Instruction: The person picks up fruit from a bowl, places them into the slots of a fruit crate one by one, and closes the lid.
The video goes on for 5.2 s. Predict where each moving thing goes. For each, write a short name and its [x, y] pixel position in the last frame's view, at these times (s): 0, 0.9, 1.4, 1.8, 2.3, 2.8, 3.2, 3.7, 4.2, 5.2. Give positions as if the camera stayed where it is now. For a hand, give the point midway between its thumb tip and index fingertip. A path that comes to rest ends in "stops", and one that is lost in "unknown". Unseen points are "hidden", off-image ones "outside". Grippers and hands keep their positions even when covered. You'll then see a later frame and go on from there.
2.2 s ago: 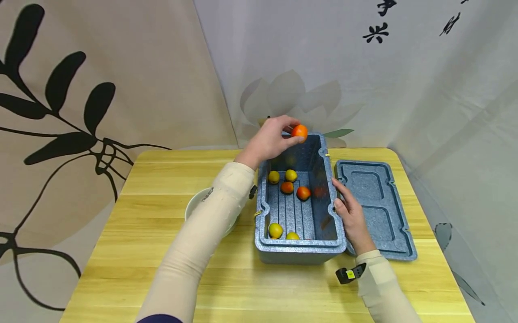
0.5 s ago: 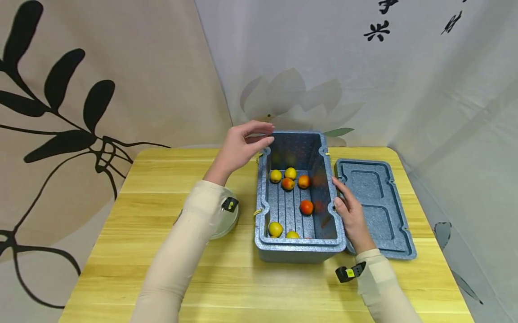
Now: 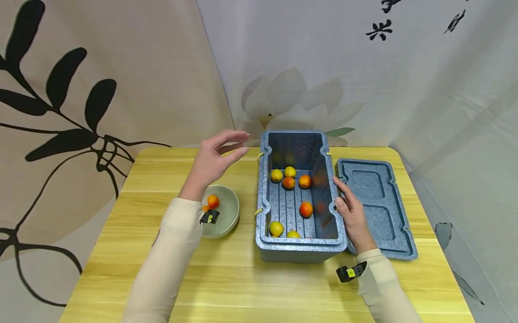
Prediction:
red-orange round fruit: [213, 201] [213, 201] [213, 201] [213, 203] [216, 204] [218, 203] [218, 203] [218, 198] [217, 189] [229, 169]
left hand: [243, 143] [214, 174] [210, 192] [212, 197] [214, 202] [217, 202] [217, 201] [216, 198] [213, 189] [225, 169]

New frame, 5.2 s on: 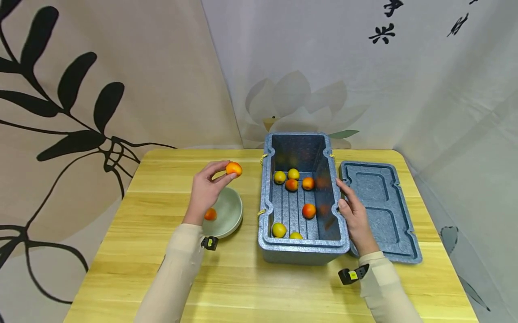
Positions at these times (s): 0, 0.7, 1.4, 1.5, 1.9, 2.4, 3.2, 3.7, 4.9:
red-orange round fruit: [233, 170] [248, 158] [275, 142] [280, 140] [292, 134] [302, 129] [302, 173] stops
left hand: [229, 170] [242, 157] [270, 142] [274, 140] [288, 132] [299, 130] [295, 129] [294, 130] [238, 149]

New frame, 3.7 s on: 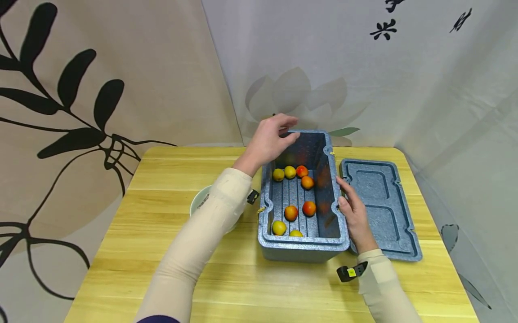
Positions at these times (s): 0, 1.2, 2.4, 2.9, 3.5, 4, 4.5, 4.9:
orange round fruit: [210, 212] [210, 212] [210, 212] [211, 211] [213, 210] [215, 207] [219, 204] [217, 197]
left hand: [294, 128] [237, 147] [212, 198] [211, 204] [212, 209] [216, 206] [218, 203] [217, 198]

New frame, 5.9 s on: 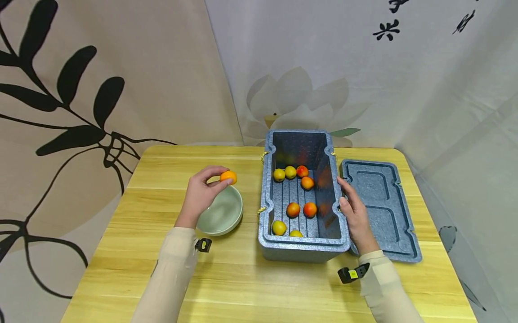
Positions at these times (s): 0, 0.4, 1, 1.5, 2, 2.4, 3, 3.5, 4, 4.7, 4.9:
orange round fruit: [228, 178] [233, 167] [248, 153] [264, 144] [284, 141] [295, 140] [301, 142] [300, 144] [292, 195] stops
left hand: [226, 177] [230, 165] [244, 151] [260, 142] [280, 137] [292, 136] [298, 138] [298, 140] [289, 145] [269, 160] [258, 165]

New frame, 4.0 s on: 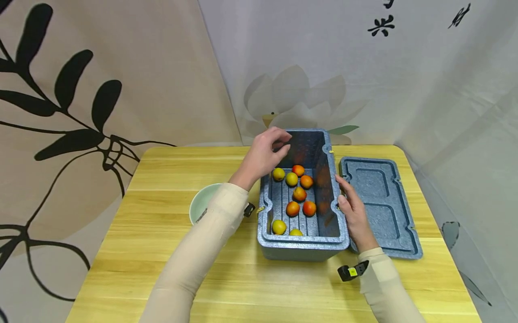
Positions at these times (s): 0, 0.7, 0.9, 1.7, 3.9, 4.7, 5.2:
blue-gray foam crate lid: [379, 205] [379, 205] [379, 205] [379, 205] [394, 205] [452, 194] [428, 171]
left hand: [286, 143] [267, 160] [255, 164] [328, 285] [356, 205] [404, 200] [370, 182]
right hand: [332, 186] [334, 185] [339, 187] [374, 224] [429, 221] [491, 216] [478, 186]

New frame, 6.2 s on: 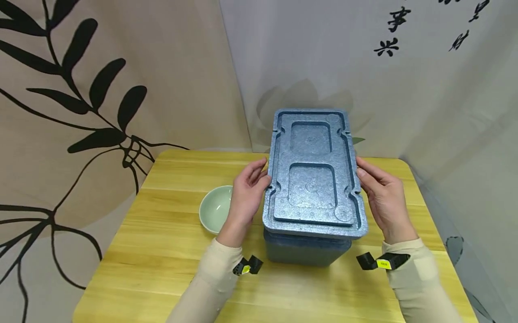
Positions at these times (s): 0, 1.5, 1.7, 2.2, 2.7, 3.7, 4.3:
blue-gray foam crate lid: [312, 169] [338, 152] [324, 163] [330, 161] [325, 165] [309, 179] [310, 179]
left hand: [264, 168] [260, 147] [263, 150] [264, 148] [262, 154] [269, 175] [269, 179]
right hand: [353, 164] [372, 148] [369, 148] [368, 156] [365, 158] [344, 183] [344, 185]

